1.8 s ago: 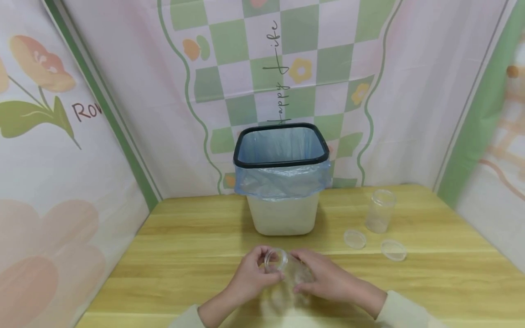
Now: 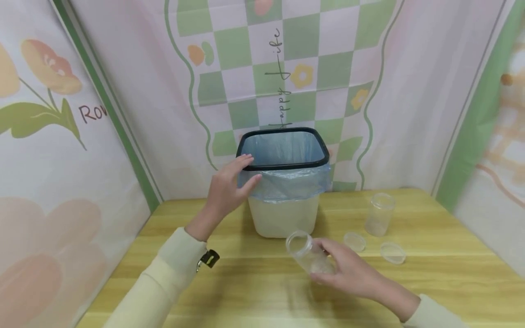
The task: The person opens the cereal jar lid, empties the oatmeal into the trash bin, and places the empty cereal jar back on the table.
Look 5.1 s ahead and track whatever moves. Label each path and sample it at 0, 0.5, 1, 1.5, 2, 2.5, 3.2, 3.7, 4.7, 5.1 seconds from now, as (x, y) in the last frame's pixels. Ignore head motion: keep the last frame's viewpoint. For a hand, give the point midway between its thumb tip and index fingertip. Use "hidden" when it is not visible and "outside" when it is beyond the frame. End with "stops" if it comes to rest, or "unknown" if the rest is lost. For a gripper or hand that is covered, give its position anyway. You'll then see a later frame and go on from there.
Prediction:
clear plastic cereal jar: (310, 254) (319, 244) (331, 221) (345, 173) (334, 130) (320, 122) (305, 127) (301, 131) (298, 133) (293, 136)
right hand: (320, 262) (328, 252) (340, 228) (355, 183) (350, 138) (337, 122) (320, 117) (316, 123) (302, 133) (297, 136)

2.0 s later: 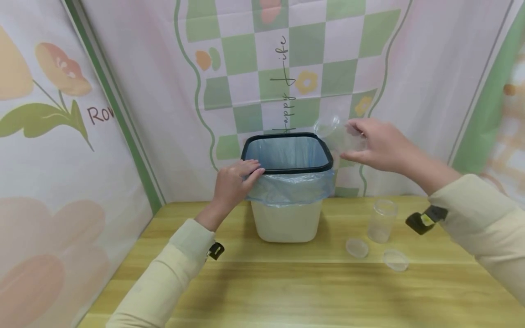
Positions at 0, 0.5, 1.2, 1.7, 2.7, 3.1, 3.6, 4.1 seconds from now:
clear plastic cereal jar: (339, 136) (324, 127) (309, 132) (306, 136) (302, 137) (298, 140) stops
right hand: (354, 143) (341, 128) (324, 122) (321, 128) (307, 138) (302, 141) stops

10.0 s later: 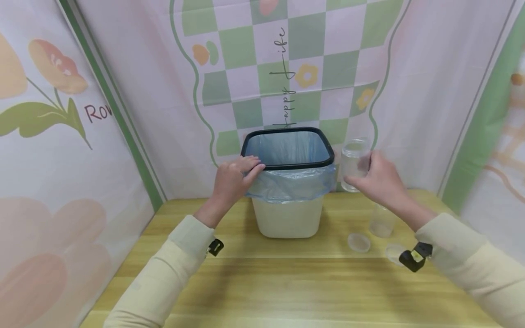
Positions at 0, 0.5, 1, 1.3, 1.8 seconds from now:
clear plastic cereal jar: (354, 166) (352, 190) (346, 210) (343, 218) (341, 230)
right hand: (364, 169) (359, 192) (352, 212) (351, 221) (348, 232)

